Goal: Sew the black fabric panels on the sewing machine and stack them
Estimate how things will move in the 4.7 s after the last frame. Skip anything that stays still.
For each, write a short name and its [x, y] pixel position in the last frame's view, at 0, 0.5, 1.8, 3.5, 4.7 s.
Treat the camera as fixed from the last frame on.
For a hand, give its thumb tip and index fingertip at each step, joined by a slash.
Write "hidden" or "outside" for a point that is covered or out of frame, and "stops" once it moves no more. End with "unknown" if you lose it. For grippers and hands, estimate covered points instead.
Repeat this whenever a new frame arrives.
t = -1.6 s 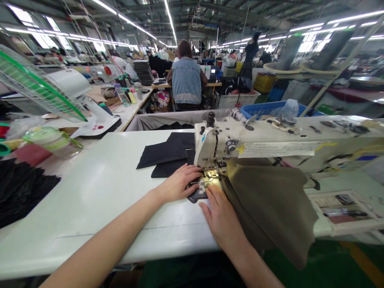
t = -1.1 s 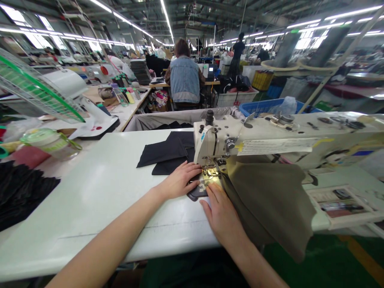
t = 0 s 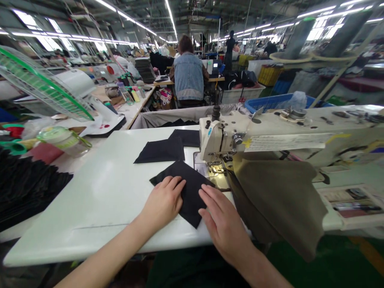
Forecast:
black fabric panel: [183, 189] [185, 194] [185, 185] [180, 163] [168, 147]
black fabric panel with olive backing: [276, 202] [276, 202] [276, 202] [273, 192] [217, 221]
left hand: [178, 195]/[187, 184] [202, 200]/[204, 178] [207, 216]/[218, 203] [202, 176]/[209, 171] [177, 237]/[192, 230]
right hand: [202, 211]/[198, 192] [210, 202]/[206, 190] [268, 238]/[270, 216] [307, 232]/[292, 217] [213, 269]/[211, 245]

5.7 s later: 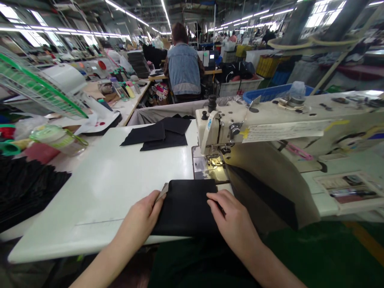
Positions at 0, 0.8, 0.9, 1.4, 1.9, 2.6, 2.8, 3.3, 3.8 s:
black fabric panel with olive backing: [188, 206] [189, 209] [188, 209] [189, 213] [194, 208] [188, 185] [187, 183] [186, 180] [183, 179]
left hand: [163, 197]/[161, 205] [169, 196]/[164, 203] [170, 195]/[164, 202] [164, 193]/[162, 200] [180, 202]/[187, 186] [202, 183]/[208, 171] [202, 180]/[209, 168] [201, 178]/[208, 167] [206, 209]/[218, 196]
right hand: [211, 201]/[204, 198] [214, 204]/[209, 203] [214, 204]/[209, 203] [213, 207]/[210, 204] [210, 206]/[206, 195] [209, 190]/[206, 180] [209, 188]/[205, 178] [209, 187]/[205, 176] [216, 211]/[212, 196]

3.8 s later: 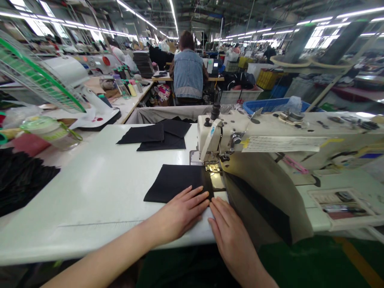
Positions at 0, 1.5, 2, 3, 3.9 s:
black fabric panel with olive backing: [179, 184] [175, 158] [168, 152] [178, 188] [179, 183]
left hand: [200, 217]/[214, 204] [192, 173]/[195, 160] [159, 154]/[158, 139] [203, 196]/[208, 179] [200, 201]/[211, 190]
right hand: [211, 220]/[208, 204] [206, 208]/[205, 194] [206, 208]/[204, 195] [206, 203]/[202, 194] [209, 212]/[203, 198]

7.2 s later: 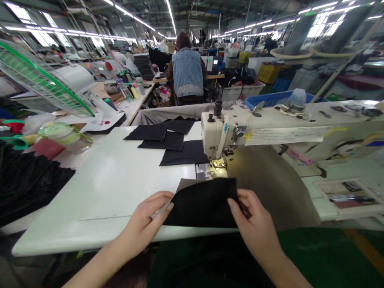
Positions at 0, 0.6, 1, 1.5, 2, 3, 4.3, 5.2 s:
black fabric panel with olive backing: [202, 203] [195, 208] [197, 207] [193, 210] [196, 207] [187, 182] [185, 169] [180, 156]
left hand: [172, 204]/[178, 208] [174, 199]/[168, 208] [175, 198]/[169, 206] [171, 192]/[169, 198] [189, 204]/[195, 185] [208, 184]/[213, 168] [207, 193]/[216, 186] [205, 170]/[213, 166]
right hand: [232, 202]/[229, 195] [222, 208]/[215, 206] [223, 206]/[216, 203] [221, 209]/[216, 207] [218, 201]/[212, 194] [216, 189]/[210, 180] [218, 194]/[214, 192] [237, 196]/[231, 191]

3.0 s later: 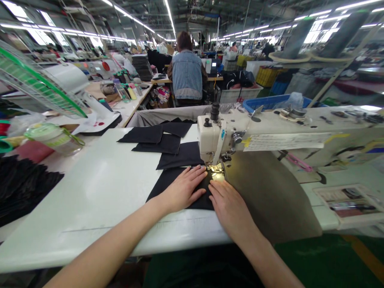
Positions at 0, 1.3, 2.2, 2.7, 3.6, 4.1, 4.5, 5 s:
black fabric panel with olive backing: [183, 189] [181, 175] [176, 161] [175, 163] [180, 199] [180, 193] [185, 194] [185, 196]
left hand: [205, 191]/[210, 174] [204, 201]/[213, 193] [202, 176]/[210, 171] [191, 169]/[199, 162] [188, 211]/[193, 200] [203, 196]/[209, 180] [183, 187]/[188, 172] [176, 192]/[175, 174]
right hand: [213, 196]/[208, 187] [216, 202]/[211, 199] [235, 205]/[229, 199] [218, 212]/[213, 204] [201, 206]/[197, 192] [209, 202]/[205, 195] [196, 204]/[189, 190] [197, 192]/[198, 175]

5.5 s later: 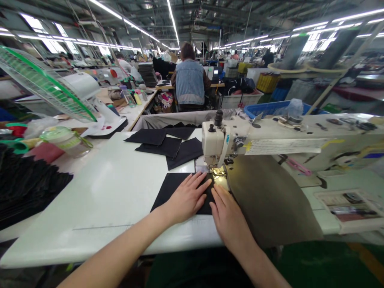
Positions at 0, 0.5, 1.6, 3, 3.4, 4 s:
black fabric panel with olive backing: [184, 194] [184, 190] [186, 179] [181, 161] [176, 160] [177, 162]
black fabric panel with olive backing: [272, 199] [272, 199] [272, 199] [270, 196] [273, 200] [197, 236]
left hand: [205, 195]/[212, 181] [206, 194]/[213, 181] [206, 206]/[216, 195] [205, 176]/[212, 173] [204, 182]/[207, 168] [155, 244]/[175, 233]
right hand: [214, 202]/[210, 189] [214, 200]/[211, 187] [254, 229]/[260, 212] [301, 231]/[297, 218] [274, 249]/[258, 235] [255, 248]/[236, 241]

